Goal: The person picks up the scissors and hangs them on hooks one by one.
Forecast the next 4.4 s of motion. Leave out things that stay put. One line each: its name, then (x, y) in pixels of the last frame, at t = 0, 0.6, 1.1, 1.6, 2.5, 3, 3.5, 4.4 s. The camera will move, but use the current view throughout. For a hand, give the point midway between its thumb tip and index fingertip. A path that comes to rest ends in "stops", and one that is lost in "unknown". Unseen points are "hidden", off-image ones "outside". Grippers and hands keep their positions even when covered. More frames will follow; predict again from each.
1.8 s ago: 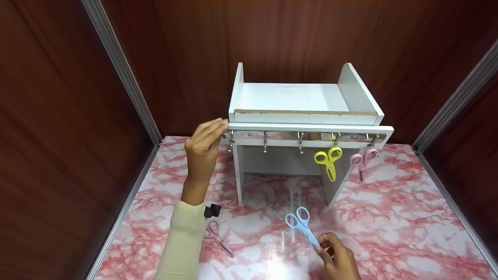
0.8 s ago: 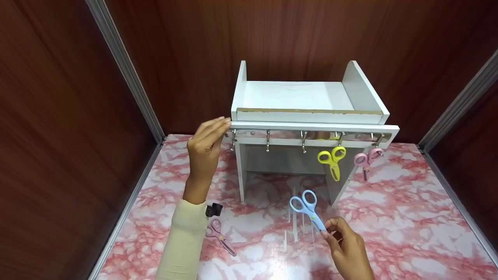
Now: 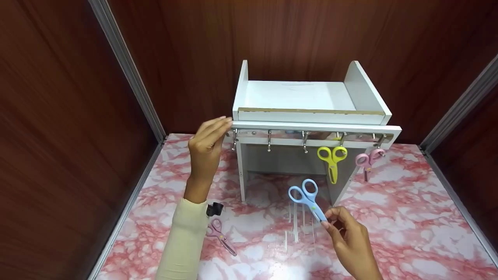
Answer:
blue scissors: (308, 201) (308, 191) (308, 184) (307, 178) (306, 169) (304, 168) (304, 167) (303, 163)
right hand: (327, 217) (327, 209) (326, 201) (325, 196) (322, 186) (320, 184) (317, 182) (316, 183)

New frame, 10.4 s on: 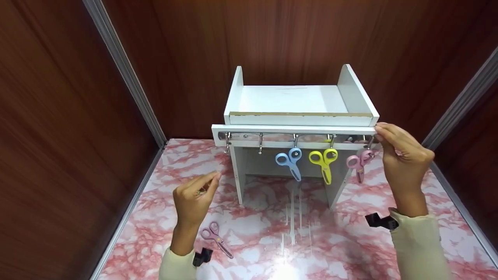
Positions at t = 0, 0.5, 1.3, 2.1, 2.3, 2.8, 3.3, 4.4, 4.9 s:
left hand: (222, 172) (227, 192) (232, 216) (231, 237) (229, 243) (226, 249) (227, 250) (230, 252) (229, 255)

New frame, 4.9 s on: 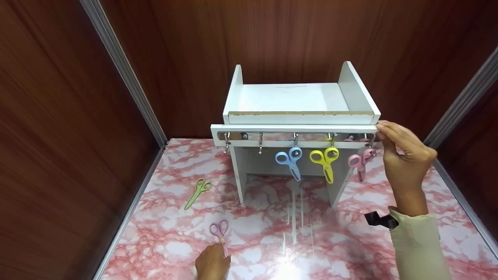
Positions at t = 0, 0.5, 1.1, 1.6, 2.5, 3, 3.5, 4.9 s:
pink scissors: (222, 236) (228, 235) (231, 235) (236, 238) (241, 238) (244, 241) (244, 238) (241, 217)
left hand: (230, 255) (227, 253) (225, 252) (226, 252) (233, 252) (234, 253) (234, 246) (240, 233)

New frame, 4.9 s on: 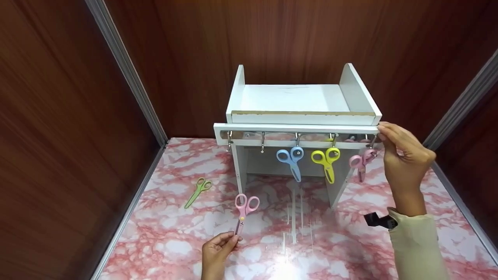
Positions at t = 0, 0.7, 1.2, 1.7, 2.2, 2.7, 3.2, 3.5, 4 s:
pink scissors: (243, 215) (241, 203) (241, 197) (241, 192) (243, 183) (248, 178) (250, 175) (251, 173) (251, 170)
left hand: (240, 232) (243, 223) (244, 218) (243, 213) (245, 207) (248, 202) (251, 198) stops

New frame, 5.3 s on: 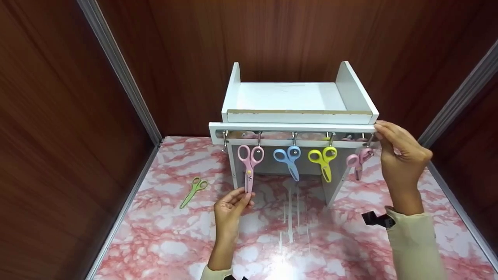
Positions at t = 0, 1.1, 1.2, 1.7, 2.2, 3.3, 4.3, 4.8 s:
pink scissors: (250, 167) (255, 167) (255, 167) (258, 160) stops
left hand: (252, 188) (262, 190) (263, 190) (263, 194) (254, 199) (222, 202) (196, 197) (194, 193)

